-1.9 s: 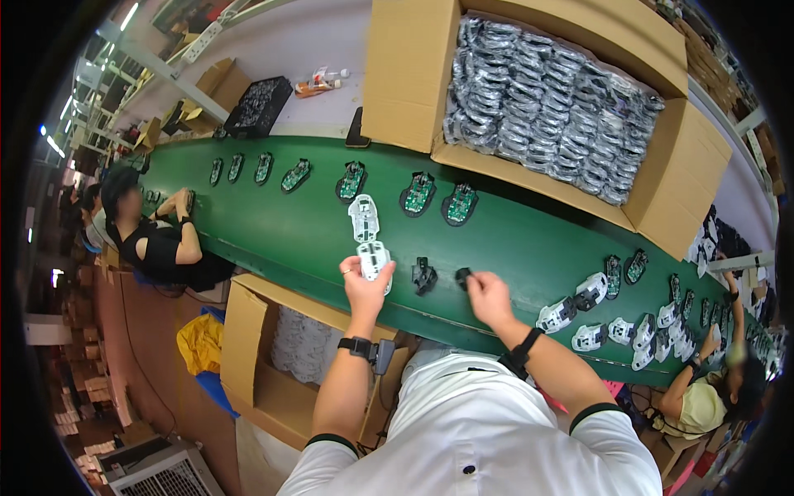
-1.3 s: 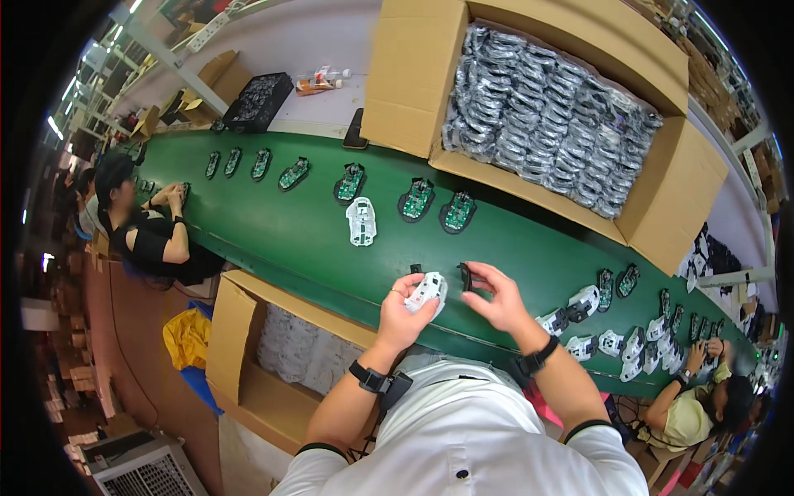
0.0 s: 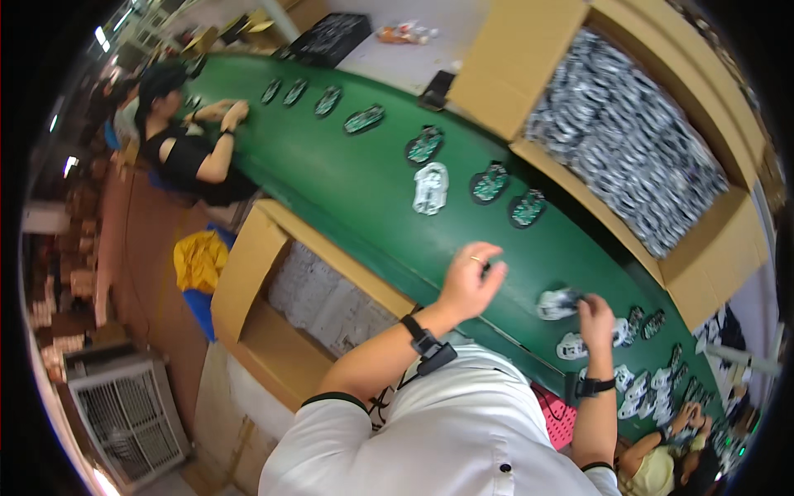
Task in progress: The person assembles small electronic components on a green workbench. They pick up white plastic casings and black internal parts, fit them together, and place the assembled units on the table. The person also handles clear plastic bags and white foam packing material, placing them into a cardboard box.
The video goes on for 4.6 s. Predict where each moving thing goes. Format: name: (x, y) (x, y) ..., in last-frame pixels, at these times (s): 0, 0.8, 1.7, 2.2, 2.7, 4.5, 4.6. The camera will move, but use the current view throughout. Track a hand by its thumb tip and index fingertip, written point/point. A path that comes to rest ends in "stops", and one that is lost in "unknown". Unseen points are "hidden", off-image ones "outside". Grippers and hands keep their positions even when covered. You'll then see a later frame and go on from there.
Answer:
white plastic mouse casing: (556, 304) (591, 306) stops
white plastic mouse casing: hidden hidden (466, 264) (501, 292) (501, 302) (568, 316) (568, 316)
white plastic mouse casing: (431, 188) (431, 188) (431, 188) (431, 188) (431, 188) (452, 240) (456, 242)
black plastic insert: (569, 299) (599, 295) stops
black plastic insert: hidden (517, 278) (522, 284) (517, 292) (515, 294) (576, 306) (576, 306)
black plastic insert: (481, 262) (481, 262) (481, 262) (481, 262) (481, 262) (516, 280) (514, 281)
left hand: (500, 267)/(496, 253) (351, 345)/(344, 346) (471, 283)/(462, 247) (510, 303)/(511, 281) (516, 282)/(512, 289) (453, 256)/(448, 237) (457, 259)/(453, 239)
right hand: (582, 302)/(588, 297) (518, 272)/(517, 269) (517, 297)/(531, 275) (505, 315)/(523, 277) (517, 305)/(522, 287) (525, 286)/(530, 292) (523, 291)/(533, 294)

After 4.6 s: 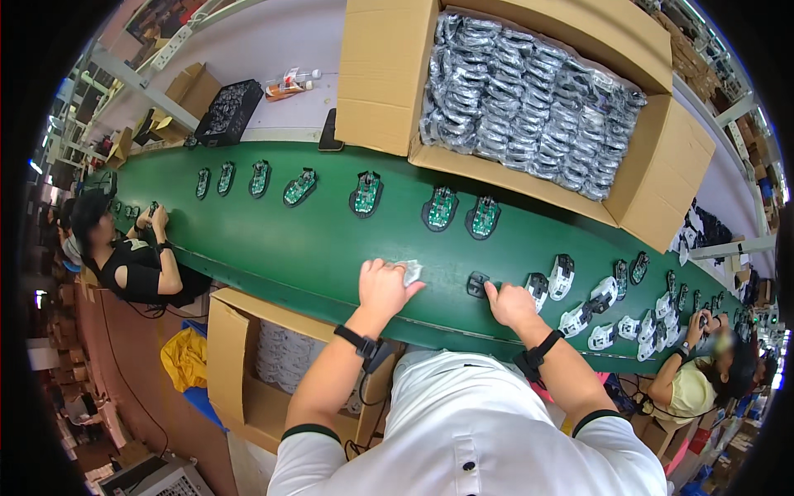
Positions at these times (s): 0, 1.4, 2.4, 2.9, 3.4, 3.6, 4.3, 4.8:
white plastic mouse casing: (407, 272) (465, 309) (519, 286) stops
black plastic insert: (478, 285) (482, 304) (506, 282) stops
small clear plastic parts bag: hidden hidden hidden hidden hidden hidden (422, 252) (439, 287)
left hand: (414, 287)/(403, 270) (478, 318)/(470, 292) (418, 313)/(412, 309) (417, 323)/(411, 318) (398, 330)/(393, 324) (402, 323)/(393, 307) (336, 243)/(308, 245) (428, 292)/(427, 275)
right hand: (490, 290)/(502, 289) (463, 331)/(467, 301) (580, 164)/(582, 119) (576, 167)/(577, 115) (587, 164)/(603, 127) (589, 168)/(620, 142) (423, 265)/(429, 238) (444, 269)/(438, 284)

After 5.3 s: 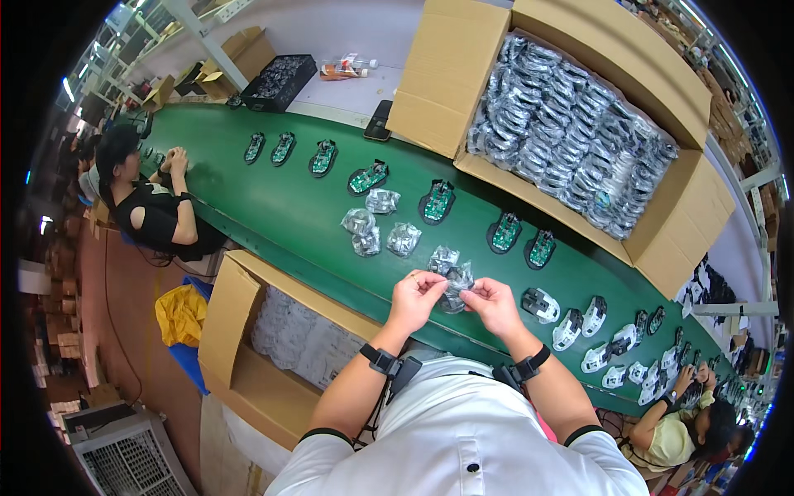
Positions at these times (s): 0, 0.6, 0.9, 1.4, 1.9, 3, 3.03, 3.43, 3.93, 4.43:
small clear plastic parts bag: (457, 288) (444, 290) (445, 262) (507, 293) (495, 320) (495, 313) (496, 311) (493, 312) (499, 315) (491, 321)
small clear plastic parts bag: (443, 259) (443, 259) (448, 260) (455, 261) (468, 284) (469, 276) (471, 274) (474, 284) (489, 287) (501, 316)
small clear plastic parts bag: (403, 239) (403, 239) (403, 239) (403, 239) (403, 239) (403, 239) (403, 239) (403, 239) (403, 239) (435, 251)
left hand: (445, 284)/(443, 279) (429, 285)/(431, 284) (425, 252)/(428, 249) (457, 266)/(446, 245) (469, 294)/(462, 277) (455, 285)/(458, 273) (455, 279)/(457, 267) (460, 276)/(454, 272) (473, 296)/(467, 297) (439, 256)/(434, 239)
right hand: (464, 289)/(467, 297) (461, 282)/(462, 274) (467, 248)/(472, 242) (514, 269)/(512, 274) (482, 289)/(487, 278) (491, 267)/(486, 259) (492, 259)/(488, 251) (495, 280)/(491, 280) (514, 281)/(510, 281) (501, 291)/(507, 296)

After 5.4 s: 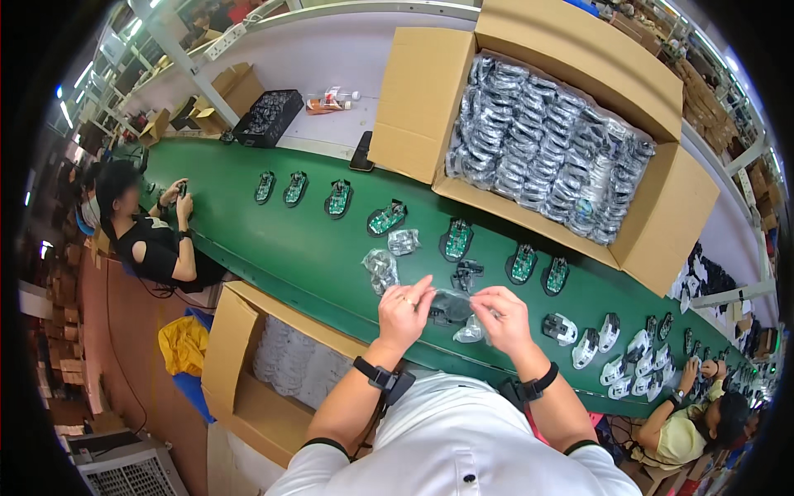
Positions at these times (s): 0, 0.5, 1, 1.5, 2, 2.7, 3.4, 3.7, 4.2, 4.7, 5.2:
small clear plastic parts bag: (470, 330) (482, 333) (468, 344) (481, 344) (475, 333) (478, 328) (490, 351) (484, 348) (472, 334) hidden hidden
small clear plastic parts bag: (450, 305) (484, 323) hidden hidden hidden hidden hidden hidden hidden hidden hidden
small clear plastic parts bag: (378, 262) (379, 261) (452, 297) (451, 300) (449, 307) (456, 276) (483, 302) (484, 326) hidden hidden hidden
small clear plastic parts bag: (403, 242) (403, 242) (403, 242) (403, 242) (403, 242) (403, 242) (439, 242) (445, 249) (447, 312) (441, 325) (460, 314)
left hand: (432, 293)/(430, 279) (416, 264)/(398, 249) (449, 293)/(448, 278) (427, 283)/(427, 279) (437, 292)/(432, 279) (430, 281)/(433, 277) (440, 259)/(435, 237) (440, 259)/(435, 243) (448, 298)/(449, 291) (440, 294)/(441, 290) (447, 290)/(449, 284)
right hand: (475, 305)/(474, 301) (487, 295)/(492, 299) (454, 314)/(468, 273) (480, 298)/(479, 300) (477, 303)/(478, 290) (478, 307)/(473, 296) (473, 326)/(485, 327) (483, 326)/(484, 314) (468, 292)/(471, 295) (470, 309)/(472, 301) (481, 297)/(479, 291)

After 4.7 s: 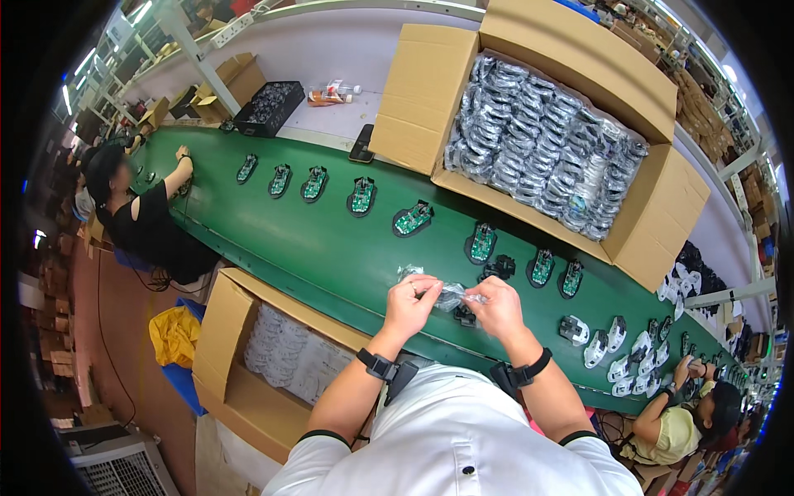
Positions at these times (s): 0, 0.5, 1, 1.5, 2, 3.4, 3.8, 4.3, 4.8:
small clear plastic parts bag: hidden hidden hidden (489, 318) hidden (467, 337) (462, 332) (462, 330) (477, 328)
small clear plastic parts bag: (452, 296) (463, 281) (459, 284) (473, 290) (479, 289) hidden hidden hidden hidden
small clear plastic parts bag: (409, 273) (409, 273) (421, 276) (427, 278) (427, 270) (458, 292) (455, 288) (450, 280) (427, 305)
left hand: (438, 284)/(438, 281) (445, 279)/(446, 274) (449, 265)/(449, 260) (425, 293)/(415, 269) (426, 282)/(413, 265) (453, 304)/(457, 306) (426, 284)/(439, 287) (435, 299)/(417, 274) (468, 316)/(466, 313)
right hand: (466, 299)/(469, 292) (478, 287)/(476, 282) (484, 279)/(484, 274) (505, 292)/(497, 289) (478, 280)/(488, 283) (460, 303)/(460, 287) (462, 294)/(461, 286) (469, 295)/(467, 282) (470, 297)/(482, 302)

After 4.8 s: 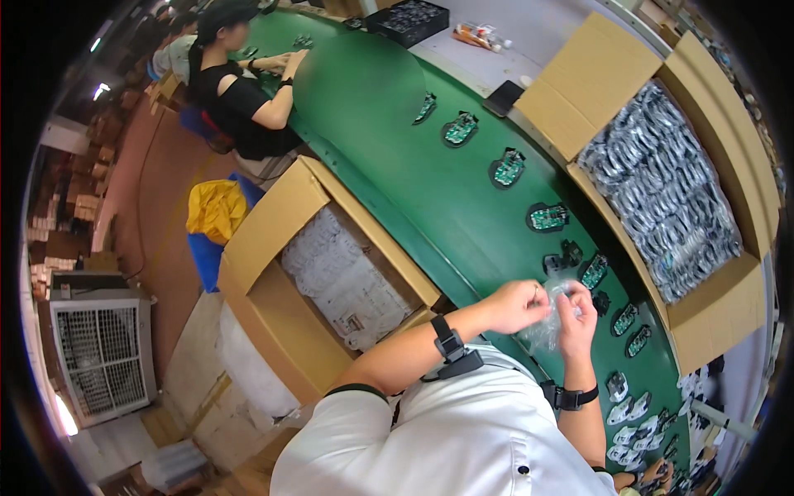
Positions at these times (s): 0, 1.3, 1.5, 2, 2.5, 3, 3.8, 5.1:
small clear plastic parts bag: (546, 329) (537, 316) (536, 314) (527, 322) (537, 319) (553, 321) (544, 319) (559, 335)
small clear plastic parts bag: hidden (641, 252) (555, 252) (506, 248) (516, 269) (548, 272) (545, 306) hidden
small clear plastic parts bag: hidden hidden hidden (528, 270) (535, 261) (542, 270) (553, 283) (556, 278)
left hand: (543, 314)/(541, 310) (512, 257)/(514, 245) (548, 254)/(549, 234) (503, 262)/(508, 225) (496, 257)/(498, 257) (522, 260)/(533, 251) (547, 272)/(545, 272) (542, 271)/(541, 268)
right hand: (553, 296)/(561, 306) (634, 265)/(644, 264) (558, 266)/(563, 260) (534, 276)/(550, 262) (539, 281)/(541, 279) (570, 282)/(571, 279) (554, 287)/(558, 273) (571, 288)/(571, 280)

